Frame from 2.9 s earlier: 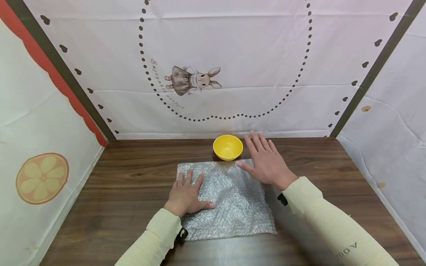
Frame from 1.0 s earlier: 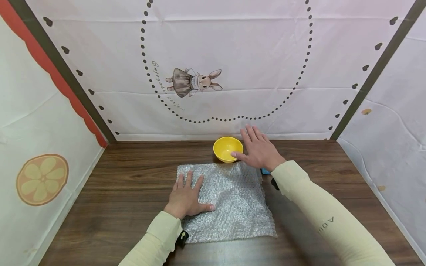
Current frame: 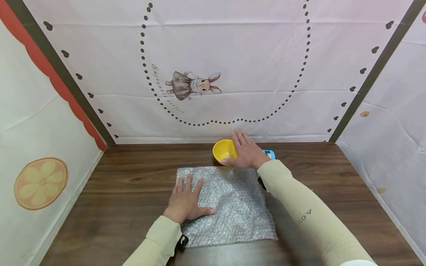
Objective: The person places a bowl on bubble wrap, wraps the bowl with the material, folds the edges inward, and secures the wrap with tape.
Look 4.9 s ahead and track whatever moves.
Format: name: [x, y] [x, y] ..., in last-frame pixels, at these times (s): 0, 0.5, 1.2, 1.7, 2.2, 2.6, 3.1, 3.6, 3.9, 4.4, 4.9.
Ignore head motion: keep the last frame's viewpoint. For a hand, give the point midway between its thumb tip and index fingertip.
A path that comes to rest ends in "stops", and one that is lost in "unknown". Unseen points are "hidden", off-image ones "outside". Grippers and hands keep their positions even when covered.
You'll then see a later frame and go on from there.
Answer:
yellow bowl: [227, 152] [227, 152] [227, 152] [226, 152] [226, 152] [226, 151] [226, 149] [227, 147] [229, 145] [229, 142] [229, 140]

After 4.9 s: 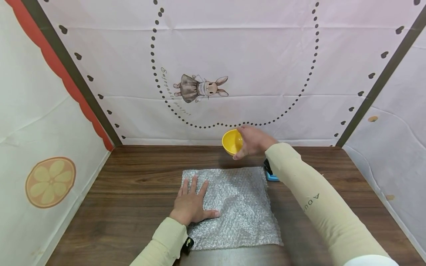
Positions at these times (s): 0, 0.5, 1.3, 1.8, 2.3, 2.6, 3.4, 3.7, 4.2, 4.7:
yellow bowl: [236, 143] [237, 140] [238, 135] [239, 134] [240, 131] [240, 128] stops
right hand: [227, 144] [227, 141] [229, 138] [230, 137] [231, 135] [230, 132] stops

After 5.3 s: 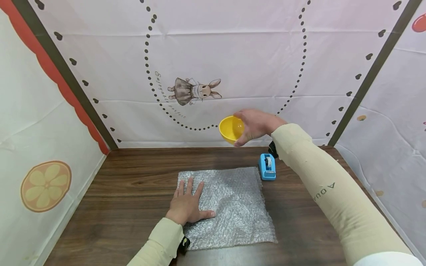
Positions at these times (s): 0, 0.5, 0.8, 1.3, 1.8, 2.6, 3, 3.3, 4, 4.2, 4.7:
yellow bowl: [234, 129] [232, 131] [231, 131] [229, 133] [227, 136] [225, 141] [223, 143] [223, 145] [223, 150] [223, 151] [223, 153]
right hand: [225, 133] [224, 134] [222, 133] [220, 134] [218, 137] [216, 141] [215, 144] [215, 145] [214, 150] [214, 151] [214, 155]

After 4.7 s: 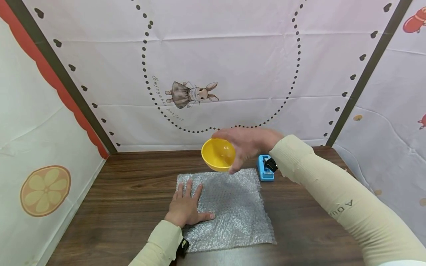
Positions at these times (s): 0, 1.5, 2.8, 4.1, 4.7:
yellow bowl: [220, 154] [216, 164] [218, 172] [220, 182] [220, 186]
right hand: [211, 156] [208, 164] [209, 173] [211, 182] [212, 186]

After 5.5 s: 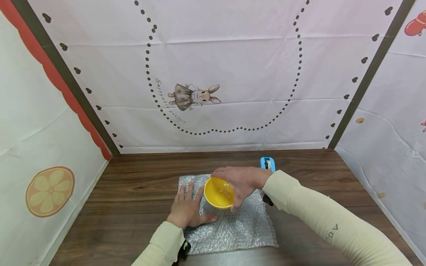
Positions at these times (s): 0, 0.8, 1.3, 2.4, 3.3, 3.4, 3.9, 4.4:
right hand: [212, 192] [211, 197] [212, 198] [212, 199] stops

